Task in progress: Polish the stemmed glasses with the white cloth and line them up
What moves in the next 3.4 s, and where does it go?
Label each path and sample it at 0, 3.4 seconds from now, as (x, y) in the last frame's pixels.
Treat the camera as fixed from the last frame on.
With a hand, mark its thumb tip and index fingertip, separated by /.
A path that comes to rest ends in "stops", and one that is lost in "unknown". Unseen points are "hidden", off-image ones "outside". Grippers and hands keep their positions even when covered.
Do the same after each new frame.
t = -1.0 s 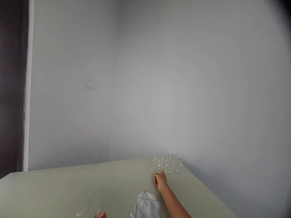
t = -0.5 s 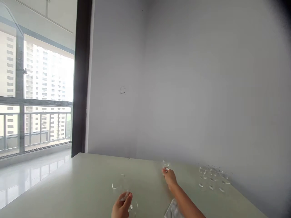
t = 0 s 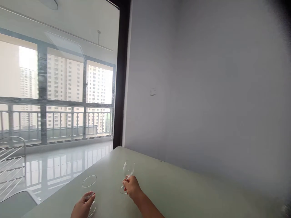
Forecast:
clear stemmed glass: (128, 175) (105, 177)
left hand: (95, 193)/(93, 194) (120, 208)/(119, 208)
right hand: (122, 179)/(122, 184) (169, 179)/(168, 183)

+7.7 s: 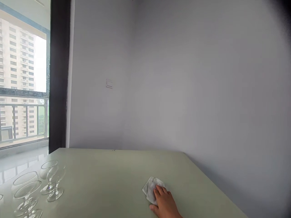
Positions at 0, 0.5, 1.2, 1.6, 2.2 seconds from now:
white cloth: (153, 189) (122, 213) (137, 202) (136, 208) (126, 212)
right hand: (154, 206)/(151, 192) (135, 197)/(131, 214) (149, 181)/(136, 188) (147, 187)/(138, 193) (143, 200)/(146, 197)

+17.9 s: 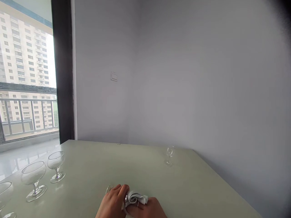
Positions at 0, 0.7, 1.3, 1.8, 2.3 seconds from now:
white cloth: (135, 200) (139, 183) hidden hidden (136, 198)
clear stemmed glass: (114, 195) (127, 187) (126, 190) (126, 193) (124, 193)
left hand: (118, 206)/(127, 197) (135, 197)/(134, 196) unknown
right hand: (132, 215)/(127, 213) (135, 200)/(132, 192) unknown

